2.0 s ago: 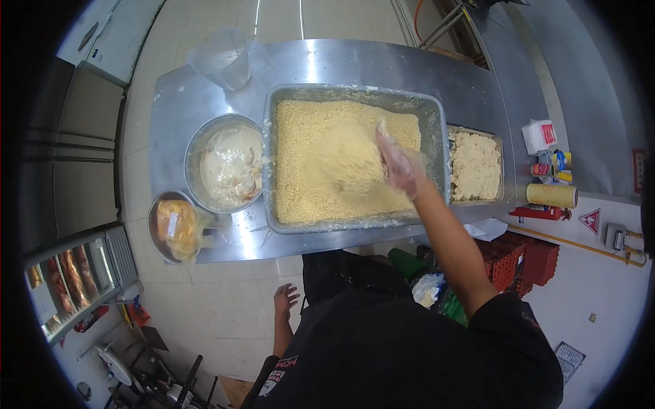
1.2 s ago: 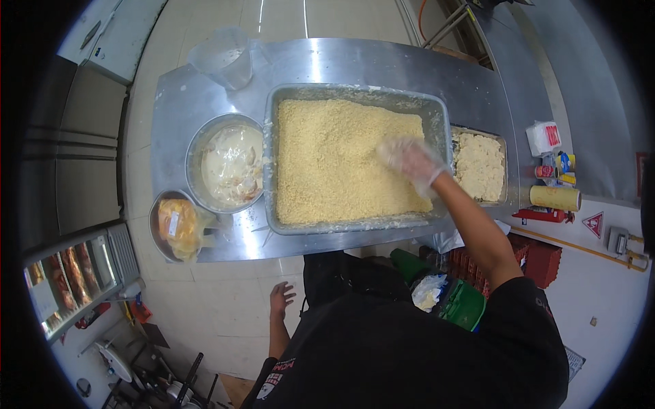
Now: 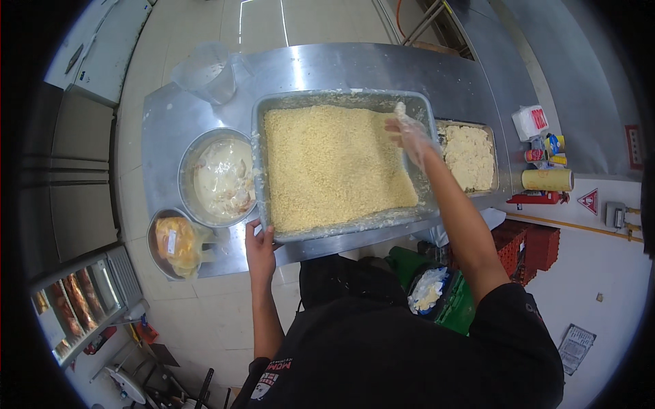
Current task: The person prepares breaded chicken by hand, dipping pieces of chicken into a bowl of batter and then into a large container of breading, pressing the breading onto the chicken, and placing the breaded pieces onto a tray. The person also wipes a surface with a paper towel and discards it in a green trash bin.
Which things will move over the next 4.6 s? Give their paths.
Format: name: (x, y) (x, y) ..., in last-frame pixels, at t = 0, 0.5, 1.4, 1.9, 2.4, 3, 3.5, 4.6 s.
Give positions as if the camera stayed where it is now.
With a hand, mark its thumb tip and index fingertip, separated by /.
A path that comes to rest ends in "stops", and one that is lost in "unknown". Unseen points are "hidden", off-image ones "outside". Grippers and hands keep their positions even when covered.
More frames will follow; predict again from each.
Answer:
left hand: (271, 227)/(266, 221) (270, 228)/(264, 222) (270, 228)/(264, 223) (272, 230)/(267, 223) (286, 267)/(279, 262) (276, 234)/(264, 218) (274, 235)/(261, 220) (266, 253)/(267, 245)
right hand: (400, 108)/(387, 124) (307, 197)/(312, 177) (349, 156)/(354, 148) (320, 209)/(320, 200) (388, 153)/(388, 146) (301, 132)/(303, 136) (355, 151)/(345, 148) (371, 160)/(387, 135)

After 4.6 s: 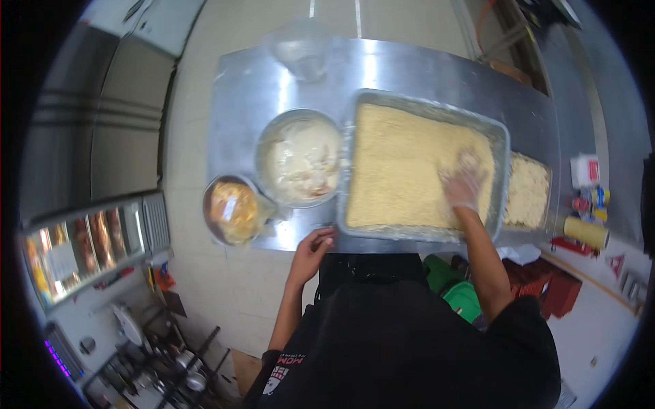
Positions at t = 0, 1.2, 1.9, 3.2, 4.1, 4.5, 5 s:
batter-coated chicken piece: hidden hidden hidden (297, 136) (297, 147) (309, 147) (312, 144)
left hand: (332, 239)/(334, 231) (418, 238)/(418, 233) (297, 286)/(304, 290) (308, 292)/(315, 291) (307, 283)/(313, 284) stops
right hand: (446, 172)/(466, 154) (450, 149)/(464, 138) (296, 142)/(300, 138) (299, 130)/(309, 126) (306, 135)/(319, 137) (311, 143)/(313, 141) (309, 139)/(314, 137)

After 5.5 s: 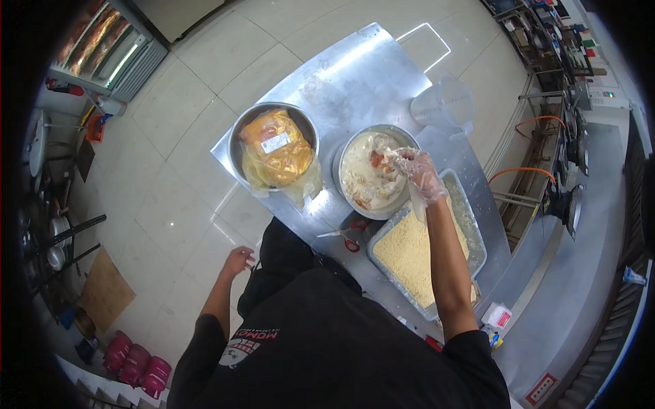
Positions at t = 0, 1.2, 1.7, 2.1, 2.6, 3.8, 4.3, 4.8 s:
batter-coated chicken piece: (385, 160) (375, 160) (374, 151) (365, 179) (384, 167) (395, 165) (378, 171) (364, 175)
right hand: (394, 161)/(395, 159) (406, 167)/(403, 168) (376, 155)/(376, 154) (370, 187)/(368, 184) (391, 164)/(393, 163) (401, 160)/(403, 157) (381, 174)/(382, 172) (369, 177)/(368, 174)

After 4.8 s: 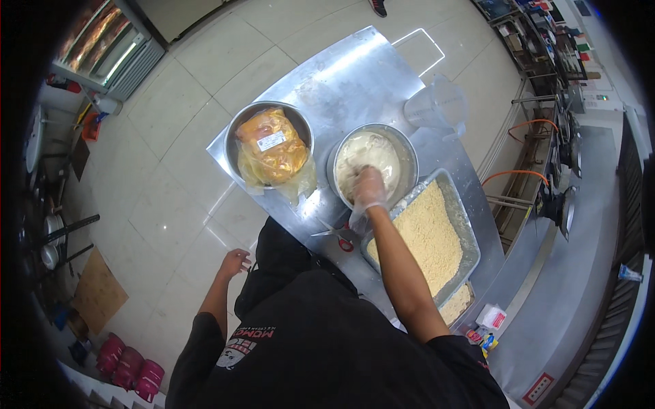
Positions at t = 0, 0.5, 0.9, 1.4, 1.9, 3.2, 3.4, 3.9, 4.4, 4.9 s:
batter-coated chicken piece: (358, 176) (395, 171) (393, 167) (393, 162) (390, 154) (452, 250) (446, 246) (427, 235) stops
left hand: (246, 252)/(250, 254) (247, 250)/(252, 251) (248, 251)/(253, 253) (247, 252)/(253, 253) (242, 247)/(247, 249) (262, 268)/(265, 268) (264, 266)/(267, 267) (276, 278)/(272, 277) (426, 300)/(426, 297) (398, 292)/(398, 283)
right hand: (364, 178)/(363, 175) (402, 167)/(402, 163) (395, 162)/(398, 155) (413, 157)/(415, 154) (409, 153)/(412, 150) (493, 259)/(487, 253) (468, 250)/(471, 248) (417, 280)/(417, 274) (453, 273)/(457, 262) (437, 257)/(437, 259)

